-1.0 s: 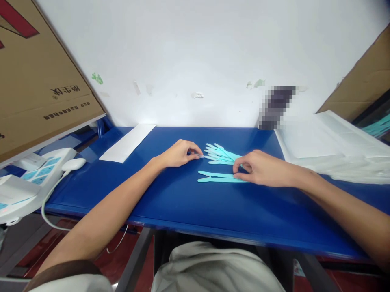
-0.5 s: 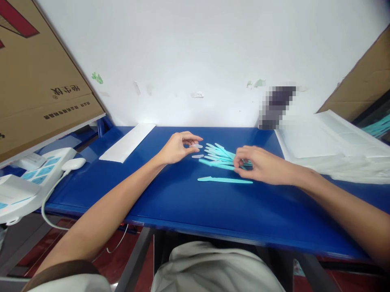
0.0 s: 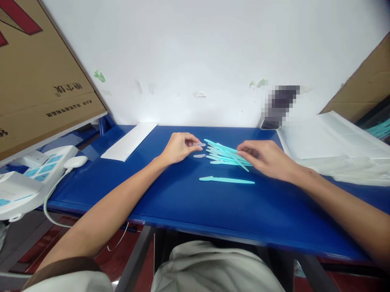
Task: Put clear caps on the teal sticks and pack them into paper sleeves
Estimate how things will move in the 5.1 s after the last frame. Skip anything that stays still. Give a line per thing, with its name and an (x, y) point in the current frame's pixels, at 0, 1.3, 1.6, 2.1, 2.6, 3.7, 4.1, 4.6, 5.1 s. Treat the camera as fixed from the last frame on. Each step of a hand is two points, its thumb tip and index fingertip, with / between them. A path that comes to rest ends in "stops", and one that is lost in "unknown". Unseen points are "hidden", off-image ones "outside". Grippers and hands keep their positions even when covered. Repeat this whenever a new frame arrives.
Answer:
bunch of teal sticks: (225, 155) (225, 155) (225, 155) (225, 155) (225, 155) (227, 158) (220, 160) (253, 137) (221, 156)
white paper sleeve: (130, 141) (130, 141) (130, 141) (130, 141) (130, 141) (130, 141) (130, 139) (143, 134) (171, 117)
left hand: (203, 148)/(201, 146) (200, 155)/(200, 156) (199, 150)/(200, 151) (200, 149)/(203, 150) (203, 150)/(205, 151) (206, 146)/(206, 134) (141, 126)/(134, 124) (153, 129)/(138, 119) (170, 111)/(183, 116)
right hand: (239, 153)/(239, 157) (240, 159)/(238, 158) (233, 176)/(233, 174) (239, 158)/(238, 161) (237, 158)/(237, 161) (230, 165)/(229, 157) (229, 161)/(226, 162) (232, 136)/(236, 142) (217, 160)/(224, 167)

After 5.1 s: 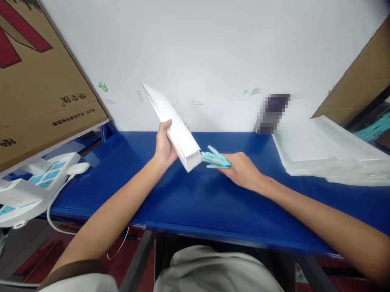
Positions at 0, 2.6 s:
white paper sleeve: (172, 127) (329, 133)
left hand: (171, 119)/(182, 123) (223, 152)/(234, 167)
right hand: (216, 165)/(223, 171) (326, 133)/(334, 131)

